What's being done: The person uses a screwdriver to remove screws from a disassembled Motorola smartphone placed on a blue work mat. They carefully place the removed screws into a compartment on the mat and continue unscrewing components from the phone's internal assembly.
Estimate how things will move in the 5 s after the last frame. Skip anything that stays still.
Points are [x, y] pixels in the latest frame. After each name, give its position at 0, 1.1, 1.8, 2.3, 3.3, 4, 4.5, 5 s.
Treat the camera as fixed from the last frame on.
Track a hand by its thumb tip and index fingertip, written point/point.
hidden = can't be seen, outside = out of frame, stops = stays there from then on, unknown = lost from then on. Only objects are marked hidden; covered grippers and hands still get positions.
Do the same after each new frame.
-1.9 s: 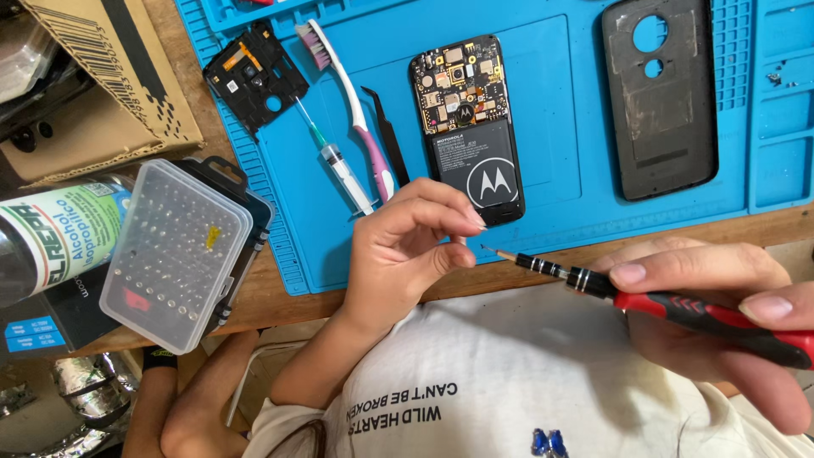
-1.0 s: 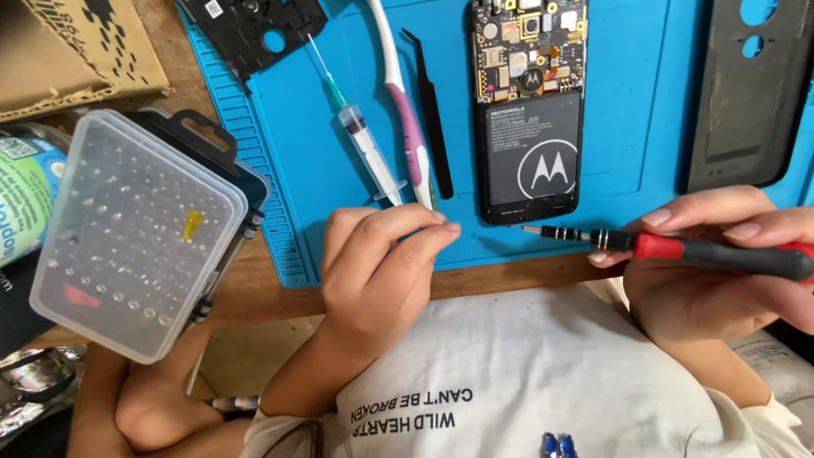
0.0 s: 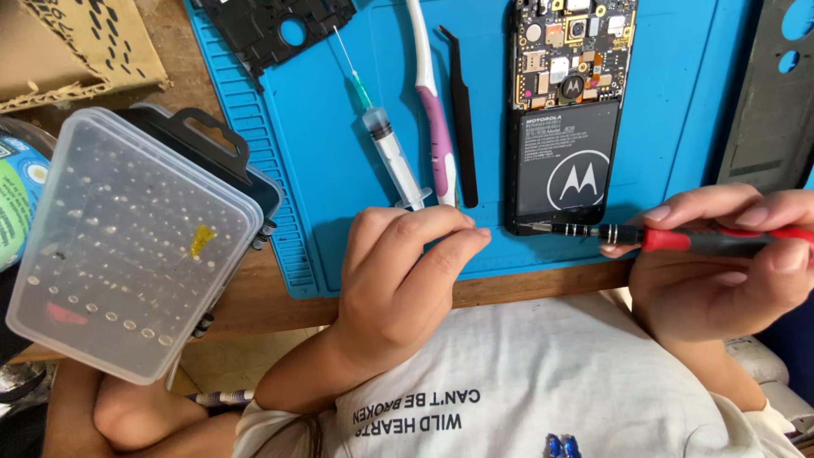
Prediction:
red and black screwdriver: [680, 240] [676, 234] [673, 236] [677, 237] outside outside outside outside
silver screwdriver bit: [541, 226] [541, 223] [537, 223] [542, 222] [593, 262] hidden hidden outside
fine-tipped silver screwdriver bit: hidden hidden hidden hidden outside outside [752, 15] [781, 294]
left hand: [464, 223]/[483, 230] [458, 222]/[484, 228] [501, 227]/[506, 238] [505, 225]/[506, 239] [566, 246]/[587, 262] outside outside/[687, 13] [667, 211]/[688, 241]
right hand: [795, 250]/[747, 221] [786, 285]/[754, 209] [779, 289]/[745, 213] [783, 290]/[754, 215] outside outside outside outside

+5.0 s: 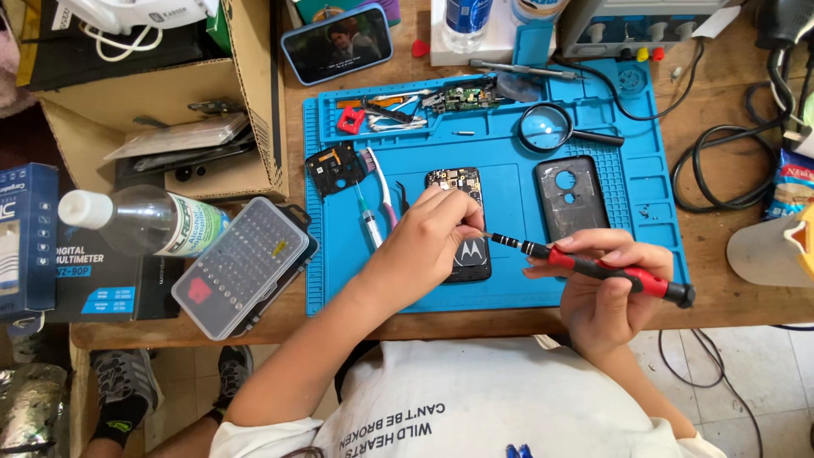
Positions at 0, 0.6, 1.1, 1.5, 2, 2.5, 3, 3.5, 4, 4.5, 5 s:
red and black screwdriver: [591, 267] [570, 297] [499, 303] [494, 298] [514, 303] [504, 289] [486, 283] [484, 280] [482, 280] [494, 293] [496, 305]
fine-tipped silver screwdriver bit: [486, 234] [468, 278] [443, 277] [457, 287] [473, 298] [456, 308] [440, 305] [439, 304] [438, 303] [453, 286] [459, 289]
left hand: [468, 227]/[472, 234] [417, 256]/[409, 236] [408, 302]/[404, 293] [406, 307]/[402, 305] [399, 292]/[399, 286] [412, 280]/[411, 269] [403, 281]/[411, 279] [407, 283]/[411, 279] [403, 281]/[411, 277] [405, 279]/[408, 270] [399, 278]/[406, 271]
right hand: [623, 283]/[616, 257] [554, 320]/[588, 276] [505, 286]/[472, 292] [484, 310]/[490, 288] [522, 319]/[522, 296] [510, 285]/[504, 291] [489, 274]/[484, 286] [486, 272]/[481, 286] [485, 270]/[480, 285] [495, 305]/[486, 283] [492, 325]/[489, 292]

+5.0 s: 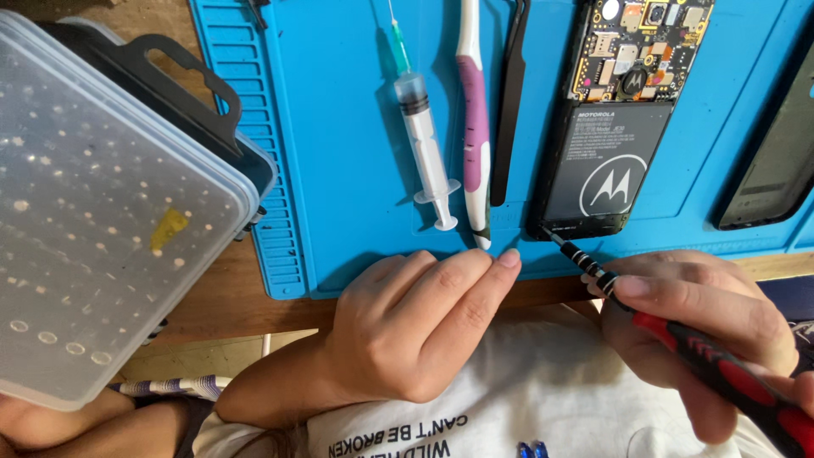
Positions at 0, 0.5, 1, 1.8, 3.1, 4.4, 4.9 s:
red and black screwdriver: [689, 346] [697, 355] [698, 286] [695, 186] [694, 199] [762, 331] [753, 319]
fine-tipped silver screwdriver bit: [556, 238] [558, 240] [556, 241] [558, 220] [560, 216] [594, 263] [594, 251]
left hand: [502, 278]/[512, 255] [502, 286]/[516, 264] [503, 277]/[512, 268] [506, 262]/[507, 259] [506, 242]/[528, 231] [538, 232]/[535, 243] [547, 236]/[518, 256]
right hand: [711, 419]/[637, 277] [701, 432]/[624, 285] [809, 361]/[677, 268] [805, 180]/[768, 121] outside/[795, 138] [756, 380]/outside [806, 412]/[773, 259]

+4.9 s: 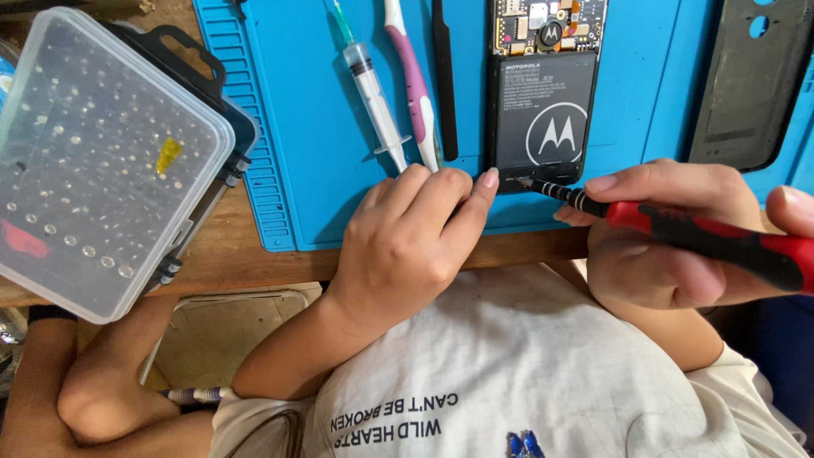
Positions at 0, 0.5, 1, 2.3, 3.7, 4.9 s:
red and black screwdriver: [668, 225] [678, 222] [675, 218] [656, 228] [601, 227] hidden
fine-tipped silver screwdriver bit: [525, 183] [525, 182] [521, 181] [507, 181] hidden hidden
left hand: [490, 179]/[469, 201] [470, 187]/[495, 174] [474, 194]/[491, 179] [479, 194]/[491, 179] [563, 301]/[561, 208] unknown
right hand: [711, 296]/[688, 173] [706, 282]/[739, 168] [694, 272]/[676, 163] [674, 291]/[603, 193] [530, 235]/[564, 160] [612, 230]/[574, 237]

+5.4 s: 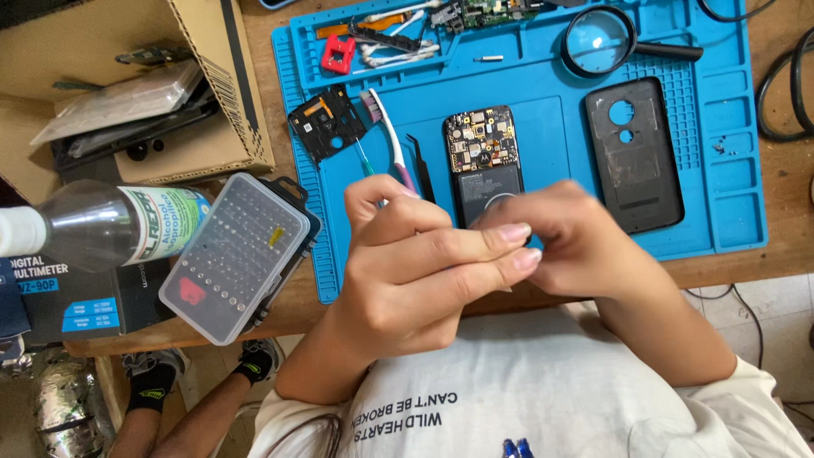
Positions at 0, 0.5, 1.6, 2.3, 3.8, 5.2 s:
red and black screwdriver: hidden [537, 234] [534, 238] hidden outside [633, 300]
fine-tipped silver screwdriver bit: hidden hidden hidden hidden [780, 230] [508, 225]
left hand: [481, 255]/[532, 260] [473, 247]/[534, 248] [464, 246]/[525, 247] [600, 210]/[605, 153] [764, 123]/[748, 132] [484, 216]/[494, 221]
right hand: [484, 246]/[479, 255] [487, 234]/[514, 231] [497, 232]/[508, 238] unknown

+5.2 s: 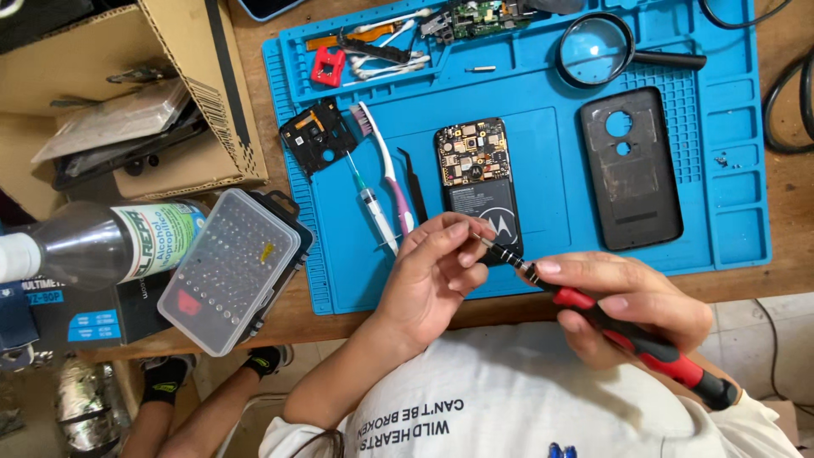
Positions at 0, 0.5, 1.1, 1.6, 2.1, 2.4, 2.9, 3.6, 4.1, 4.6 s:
red and black screwdriver: [610, 324] [595, 314] [613, 312] [626, 300] [562, 294] [543, 283] [525, 303] [507, 284] [493, 268] hidden
fine-tipped silver screwdriver bit: [486, 242] [480, 236] [497, 238] [499, 254] [461, 264] [454, 256] [447, 256] hidden hidden hidden
left hand: [465, 228]/[476, 234] [462, 230]/[471, 231] [470, 233]/[484, 224] [381, 239]/[410, 231] [379, 293]/[385, 307] [394, 292]/[369, 318] [396, 288]/[392, 300] [452, 300]/[471, 278] [448, 289]/[480, 284] [456, 288]/[482, 289]
right hand: [574, 317]/[614, 305] [562, 312]/[609, 294] [579, 314]/[629, 289] [606, 275]/[618, 270] [534, 279]/[571, 268] [522, 282]/[553, 264] [496, 305]/[522, 280] [473, 278]/[464, 256] [459, 276]/[454, 233] [472, 286]/[451, 264]

